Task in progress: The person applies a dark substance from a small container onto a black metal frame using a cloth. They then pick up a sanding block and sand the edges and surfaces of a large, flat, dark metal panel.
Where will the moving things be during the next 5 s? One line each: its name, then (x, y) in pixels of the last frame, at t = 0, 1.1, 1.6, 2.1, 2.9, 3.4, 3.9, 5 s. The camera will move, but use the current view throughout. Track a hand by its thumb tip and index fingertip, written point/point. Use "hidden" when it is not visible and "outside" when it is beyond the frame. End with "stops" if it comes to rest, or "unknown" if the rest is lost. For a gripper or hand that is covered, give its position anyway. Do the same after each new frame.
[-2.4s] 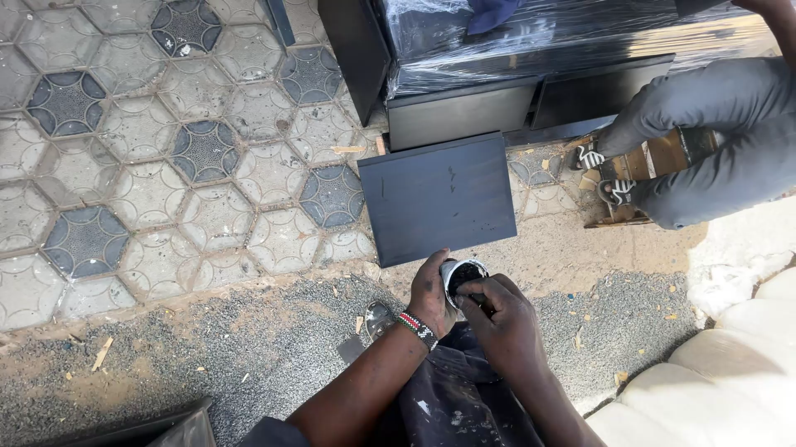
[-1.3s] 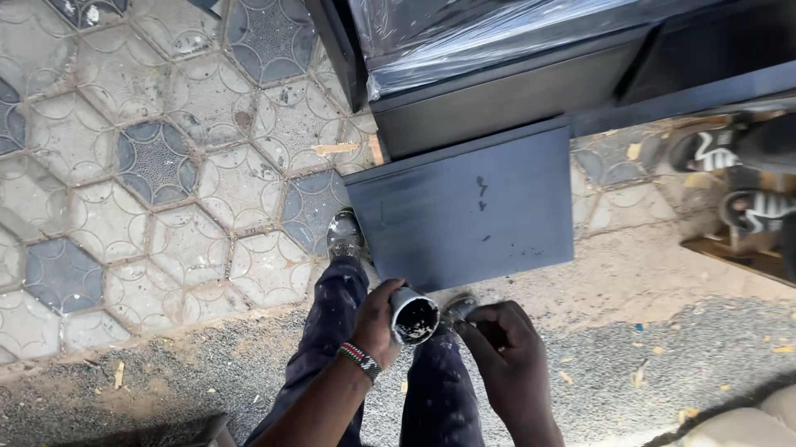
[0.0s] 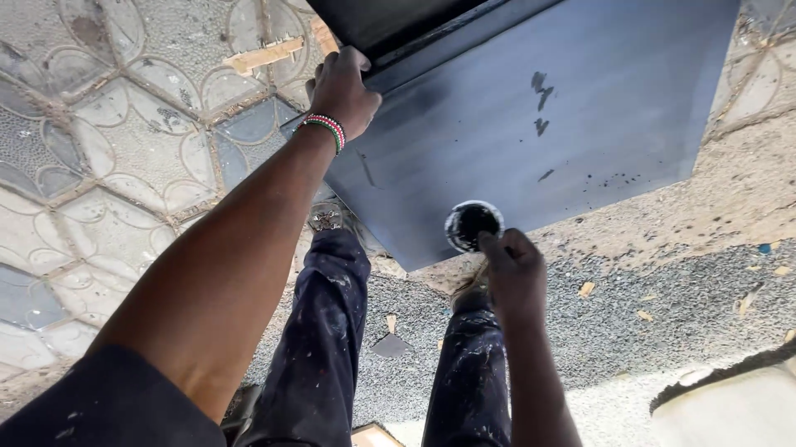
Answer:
small white cup of black paste: (474, 226) (575, 391) (577, 415) outside outside outside (428, 413) (395, 129)
large wide dark panel: (529, 130) (613, 328) (600, 356) (702, 316) (618, 354) (634, 382) (659, 263) (515, 126)
left hand: (365, 100)/(367, 69) outside outside (468, 389)/(445, 411) (294, 375)/(372, 334) (329, 385)/(388, 357) (418, 303)/(408, 283) (359, 96)/(355, 96)
right hand: (485, 239)/(503, 267) (605, 411)/(618, 434) (607, 430)/outside outside outside outside (450, 402)/(478, 424) (418, 140)/(429, 163)

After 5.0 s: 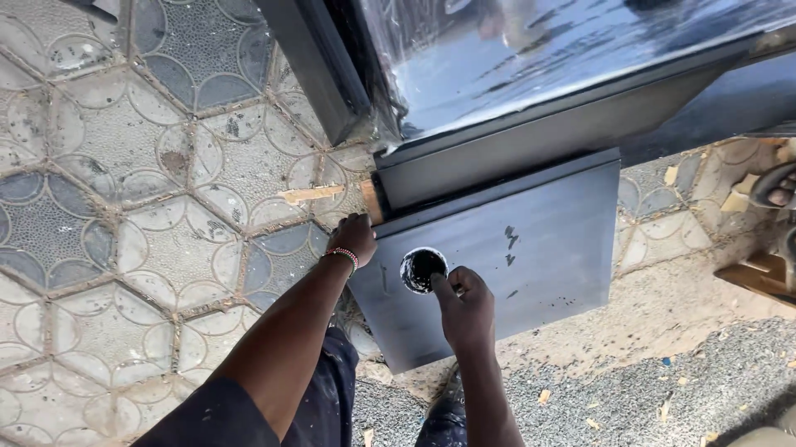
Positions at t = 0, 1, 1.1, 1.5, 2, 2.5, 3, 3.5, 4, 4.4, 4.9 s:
small white cup of black paste: (424, 269) (490, 304) (488, 308) (475, 305) (460, 277) (491, 345) (563, 416) (643, 325) outside outside outside
large wide dark panel: (488, 263) (499, 276) stops
narrow black panel with hinge holes: (541, 139) (551, 198) (546, 201) (561, 186) (534, 126) (572, 128) stops
left hand: (373, 230)/(368, 229) (416, 268)/(412, 265) (408, 277)/(405, 275) (396, 236)/(394, 230) (368, 167)/(374, 167) (485, 300)/(493, 305) (564, 344)/(567, 358) (656, 204)/(624, 160) unknown
right hand: (441, 278)/(448, 295) (505, 314)/(518, 332) (502, 321)/(515, 338) (489, 316)/(502, 335) (478, 288)/(487, 309) (531, 370)/(536, 392) outside/(669, 439) outside outside outside unknown

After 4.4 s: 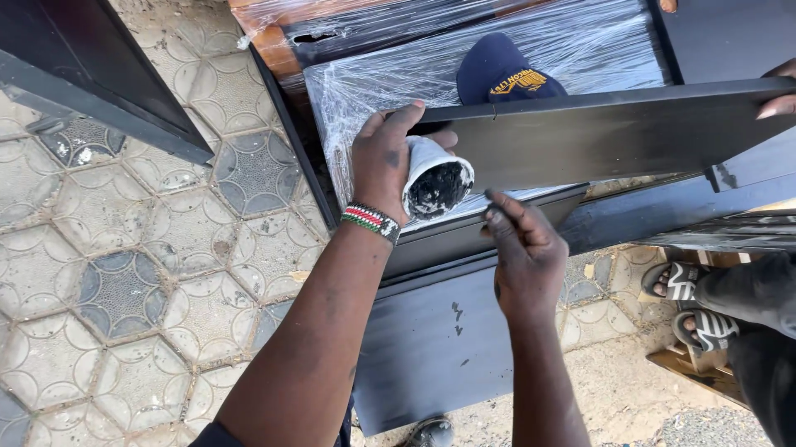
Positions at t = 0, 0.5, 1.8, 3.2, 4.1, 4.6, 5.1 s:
small white cup of black paste: (435, 180) (434, 208) (519, 83) (516, 97) (527, 111) (522, 100) (513, 86)
narrow black panel with hinge holes: (597, 134) (603, 147) (575, 161) (551, 168) (558, 172) (544, 167) (554, 164)
left hand: (419, 105)/(414, 116) (432, 89)/(446, 94) (530, 72)/(515, 78) (528, 84)/(510, 84) (539, 98)/(517, 103) (535, 89)/(514, 87) (522, 67)/(508, 64)
right hand: (490, 214)/(494, 195) (525, 121)/(519, 105) (505, 166)/(521, 163) (460, 181)/(478, 173) (492, 192)/(520, 171) (475, 170)/(472, 159) (522, 163)/(534, 165)

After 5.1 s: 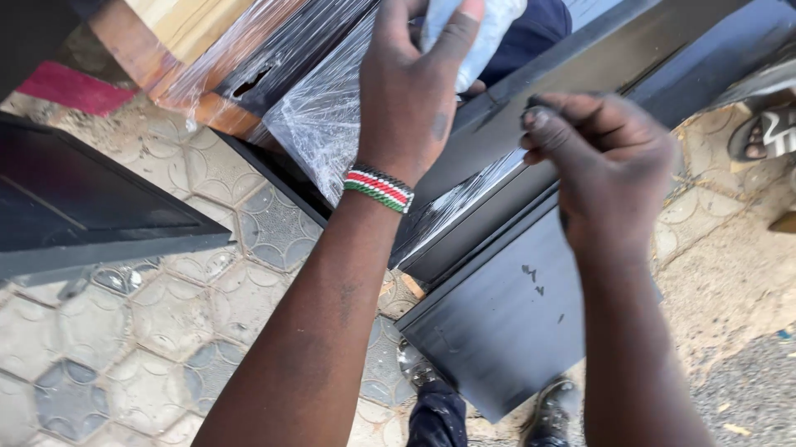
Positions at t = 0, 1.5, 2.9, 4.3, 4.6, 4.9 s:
small white cup of black paste: (473, 31) (479, 28) (492, 52) (497, 58) (489, 49) (487, 44)
narrow black panel with hinge holes: (566, 81) (567, 72) (590, 88) (596, 85) (599, 85) (594, 67)
left hand: (472, 2)/(455, 6) (478, 14)/(452, 28) (489, 15)/(455, 61) (495, 31)/(475, 56) (489, 18)/(473, 34) (486, 19)/(469, 24)
right hand: (527, 115)/(544, 110) (525, 105)/(520, 86) (515, 121)/(515, 130) (506, 131)/(490, 170) (481, 175)/(479, 168) (515, 137)/(536, 123)

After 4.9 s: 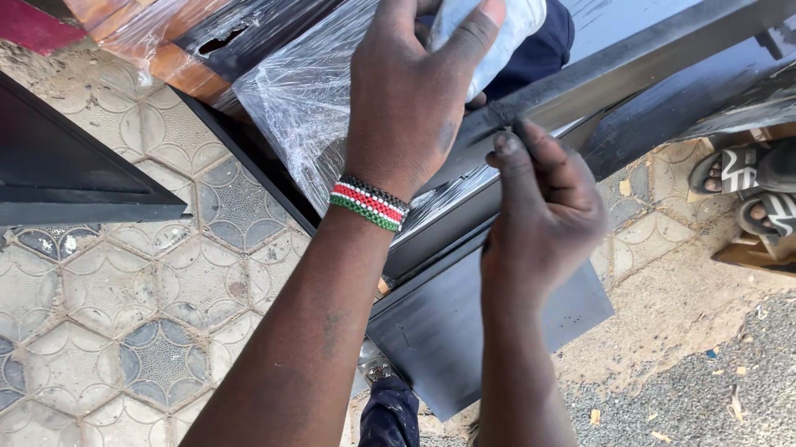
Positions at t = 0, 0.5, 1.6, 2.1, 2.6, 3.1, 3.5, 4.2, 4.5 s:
small white cup of black paste: (490, 35) (504, 48) (504, 61) (508, 65) (511, 45) (507, 59) (529, 52) (503, 29) (508, 43)
narrow black panel with hinge holes: (597, 77) (640, 61) (619, 52) (606, 68) (583, 105) (570, 113) (575, 128) (564, 124) (565, 123)
left hand: (493, 5)/(472, 10) (477, 81)/outside (491, 102)/outside (503, 87)/outside (482, 82)/outside (489, 82)/outside (508, 96)/(487, 14) (504, 76)/(465, 12) (508, 104)/(463, 17)
right hand: (504, 140)/(527, 129) (639, 58)/(675, 31) (518, 112)/(557, 117) (558, 99)/(588, 90) (508, 59)/(504, 55) (553, 75)/(583, 73) (532, 56)/(529, 48) (527, 25)/(522, 2) (529, 21)/outside

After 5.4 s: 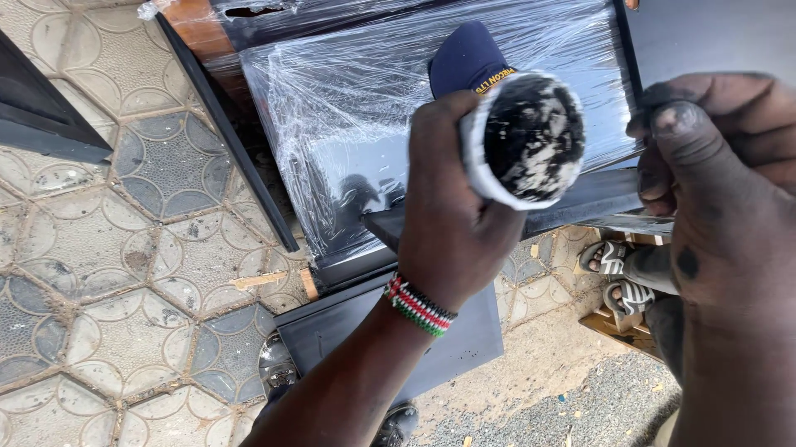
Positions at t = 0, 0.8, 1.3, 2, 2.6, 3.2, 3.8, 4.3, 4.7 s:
small white cup of black paste: (524, 139) (465, 220) (469, 228) (461, 210) (467, 210) (466, 213) (468, 222) (470, 225) (483, 251)
narrow black panel with hinge holes: (578, 199) (551, 191) (525, 200) (535, 204) (534, 205) (530, 206) (530, 205) (534, 206) (544, 210)
left hand: (531, 170)/(490, 110) (456, 254)/(431, 199) (457, 267)/(431, 212) (449, 243)/(427, 194) (452, 239)/(433, 199) (452, 245)/(432, 200) (453, 247)/(432, 206) (452, 245)/(436, 213) (472, 266)/(447, 219)
right hand: (667, 108)/(668, 97) (568, 238)/(551, 214) (541, 261)/(534, 267) (535, 285)/(519, 257) (566, 255)/(549, 250) (540, 288)/(518, 261) (548, 297)/(529, 253) (546, 299)/(532, 263) (558, 286)/(546, 278)

